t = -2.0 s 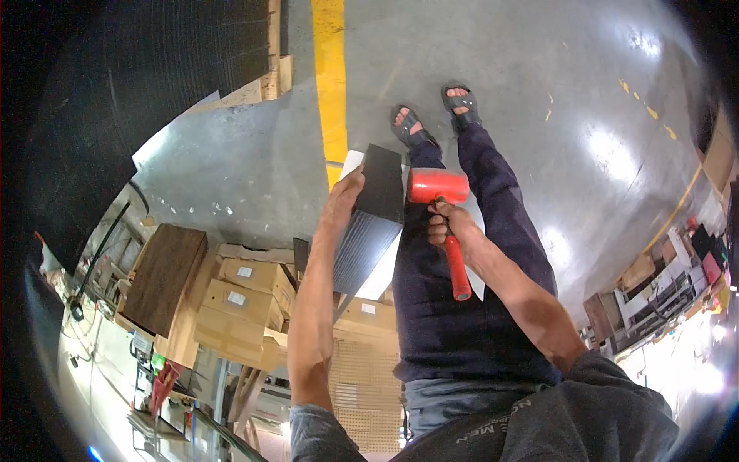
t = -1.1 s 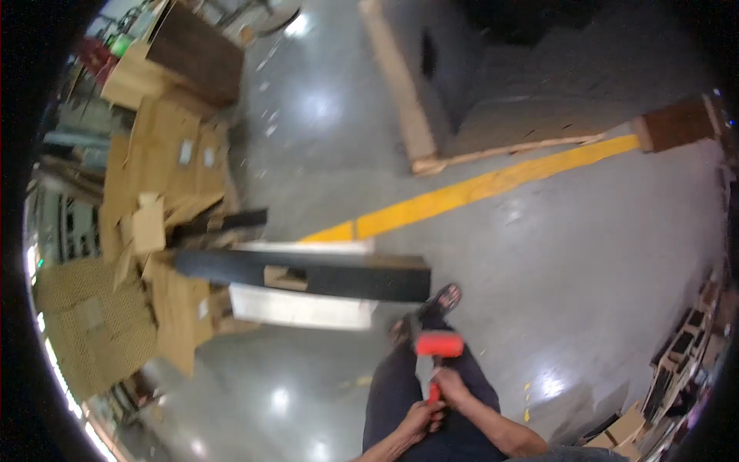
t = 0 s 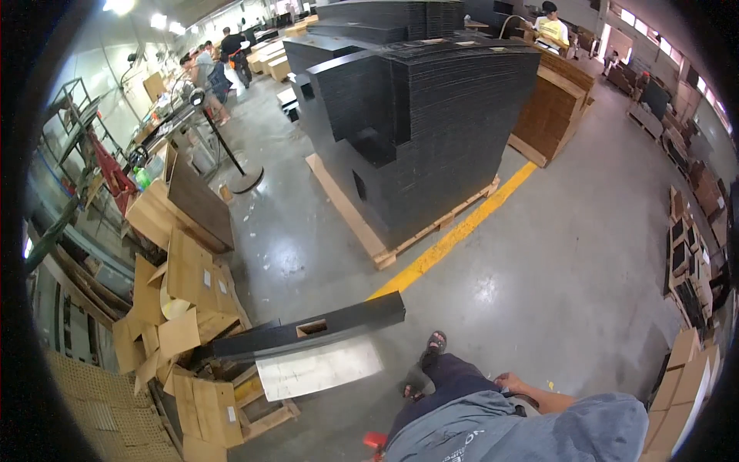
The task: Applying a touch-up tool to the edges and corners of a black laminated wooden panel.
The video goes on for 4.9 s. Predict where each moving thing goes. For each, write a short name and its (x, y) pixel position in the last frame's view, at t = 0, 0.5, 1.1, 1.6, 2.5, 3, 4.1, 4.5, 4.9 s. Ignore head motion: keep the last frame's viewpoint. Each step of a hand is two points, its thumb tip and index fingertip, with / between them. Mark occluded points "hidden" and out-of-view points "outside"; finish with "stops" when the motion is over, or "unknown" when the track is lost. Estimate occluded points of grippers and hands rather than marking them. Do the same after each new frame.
red rubber mallet: (375, 442) (390, 431) (416, 402) (447, 338) hidden hidden hidden (512, 299) (485, 336)
left hand: (377, 428)/(375, 435) (408, 405)/(405, 411) (477, 339)/(472, 346) (496, 292)/(490, 300) (494, 191)/(489, 202) (506, 180)/(500, 194) (538, 228)/(528, 244) (544, 257)/(537, 268) (544, 275)/(545, 279)
right hand: (496, 384)/(496, 385) (510, 381)/(507, 385) (567, 351)/(564, 354) (562, 303)/(559, 304) (553, 97)/(549, 97) (499, 33)/(493, 31) (467, 36)/(465, 33) (523, 70)/(518, 70) (506, 150)/(501, 152)

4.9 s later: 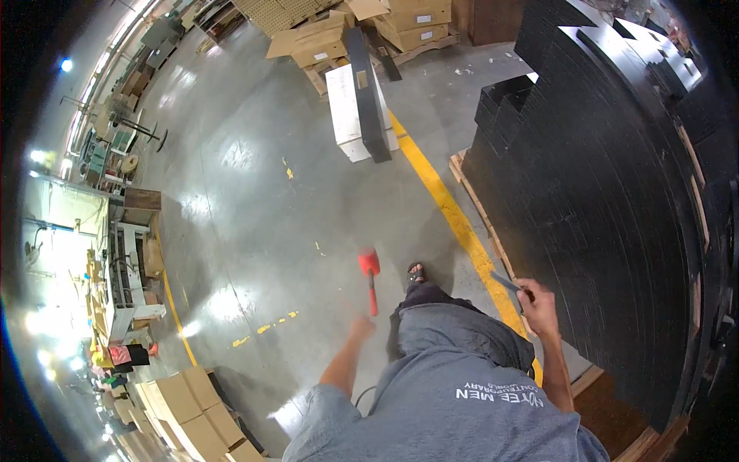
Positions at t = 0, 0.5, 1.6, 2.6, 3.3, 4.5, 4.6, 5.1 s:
small black touch-up blade: (505, 282) (433, 254) (361, 213) (361, 165) (374, 172) (375, 167) stops
left hand: (370, 319)/(367, 321) (378, 252)/(376, 245) (365, 220)/(365, 215) (361, 165)/(365, 167) (373, 171)/(375, 171) (378, 168)/(376, 168) (377, 166)/(374, 166) (376, 164)/(372, 162)
right hand: (522, 294)/(522, 285) (451, 259)/(448, 250) (377, 182)/(378, 184) (407, 131)/(411, 143) (352, 102)/(346, 100) (352, 112)/(356, 112) stops

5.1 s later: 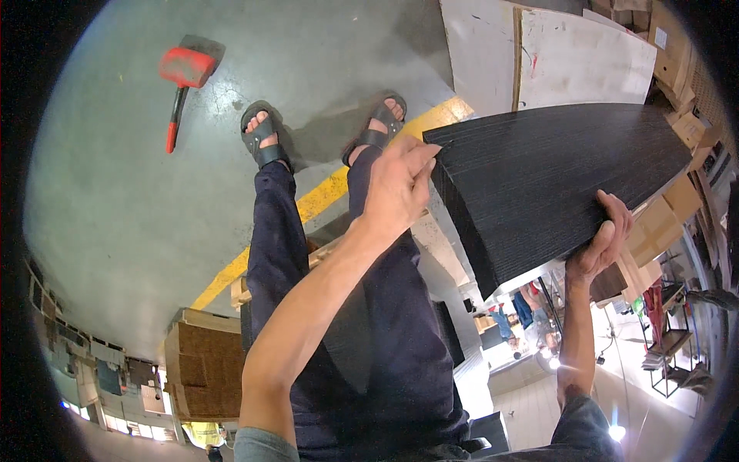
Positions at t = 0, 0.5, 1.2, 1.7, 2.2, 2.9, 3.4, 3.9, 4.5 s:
small black touch-up blade: (422, 136) (421, 140) (412, 132) (417, 124) (405, 128) (404, 131) (403, 134) (416, 130) hidden
left hand: (421, 158)/(429, 141) (416, 160)/(426, 141) (399, 147)/(409, 129) (402, 137)/(416, 120) (403, 140)/(399, 125) (424, 163)/(422, 144) (407, 150)/(404, 130) (401, 137)/(413, 120) (420, 163)/(429, 146)

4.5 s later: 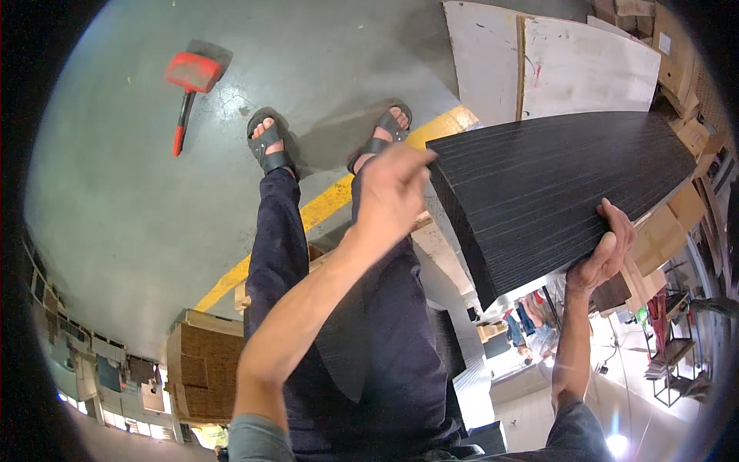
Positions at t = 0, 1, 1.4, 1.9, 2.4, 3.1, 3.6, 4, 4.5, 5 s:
small black touch-up blade: hidden hidden hidden (429, 283) (400, 357) (391, 335) (419, 238) (445, 191) (517, 278) (502, 263)
left hand: (419, 176)/(428, 160) (437, 232)/(463, 214) (438, 212)/(455, 191) (417, 296)/(420, 279) (410, 351)/(400, 333) (399, 346)/(387, 325) (421, 252)/(411, 231) (444, 207)/(439, 187) (491, 280)/(494, 263) (487, 269)/(488, 257)
right hand: (614, 237)/(605, 202) (605, 229)/(597, 197) (600, 225)/(593, 195) (598, 223)/(597, 197) (573, 217)/(582, 199) (570, 226)/(581, 197) (538, 234)/(533, 207) (544, 237)/(536, 206) (549, 243)/(542, 206) (546, 245)/(539, 210)

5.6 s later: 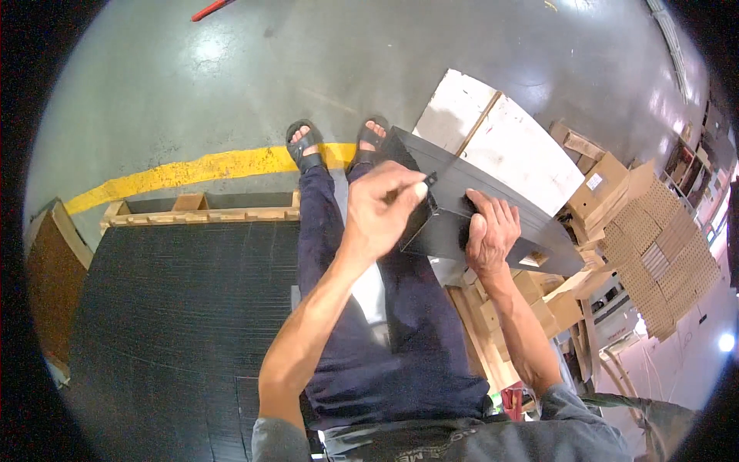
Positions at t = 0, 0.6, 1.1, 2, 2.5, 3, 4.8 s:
small black touch-up blade: (428, 181) (445, 182) (468, 217) (392, 116) (402, 125) (429, 148) (425, 161)
left hand: (419, 183)/(420, 175) (438, 198)/(442, 188) (444, 205)/(450, 194) (386, 122)/(386, 114) (403, 136)/(406, 129) (418, 145)/(424, 140) (424, 167)/(429, 159)

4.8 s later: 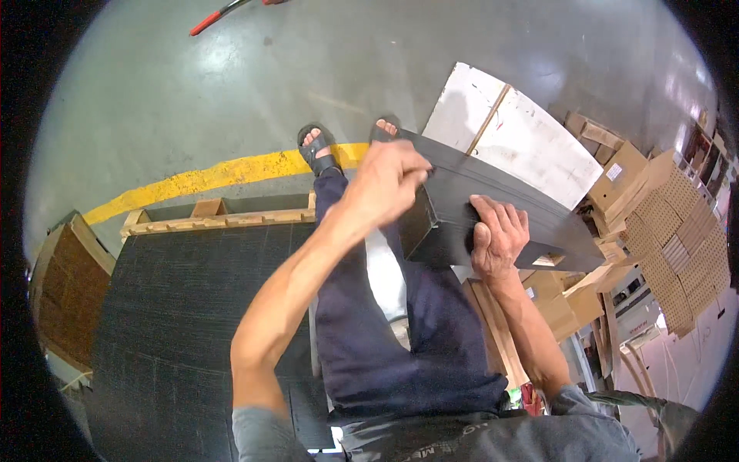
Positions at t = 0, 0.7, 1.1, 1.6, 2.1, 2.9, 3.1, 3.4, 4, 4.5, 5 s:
small black touch-up blade: (428, 172) (420, 158) (422, 153) (402, 136) (444, 198) (400, 134) (450, 211) (439, 168) (377, 214) (390, 209) (363, 196)
left hand: (428, 178)/(433, 169) (419, 163)/(421, 157) (420, 163)/(423, 154) (404, 147)/(404, 138) (436, 204)/(438, 193) (397, 140)/(400, 134) (444, 221)/(450, 214) (429, 166)/(430, 162) (379, 215)/(380, 212) (390, 211)/(394, 208) (366, 200)/(366, 196)
right hand: (480, 218)/(479, 197) (475, 216)/(475, 197) (476, 217)/(475, 197) (477, 218)/(477, 197) (480, 219)/(479, 196) (480, 219)/(477, 198) (482, 219)/(481, 197) (479, 220)/(479, 197) (488, 196)/(473, 182) (433, 166)/(426, 155) (468, 209)/(469, 170)

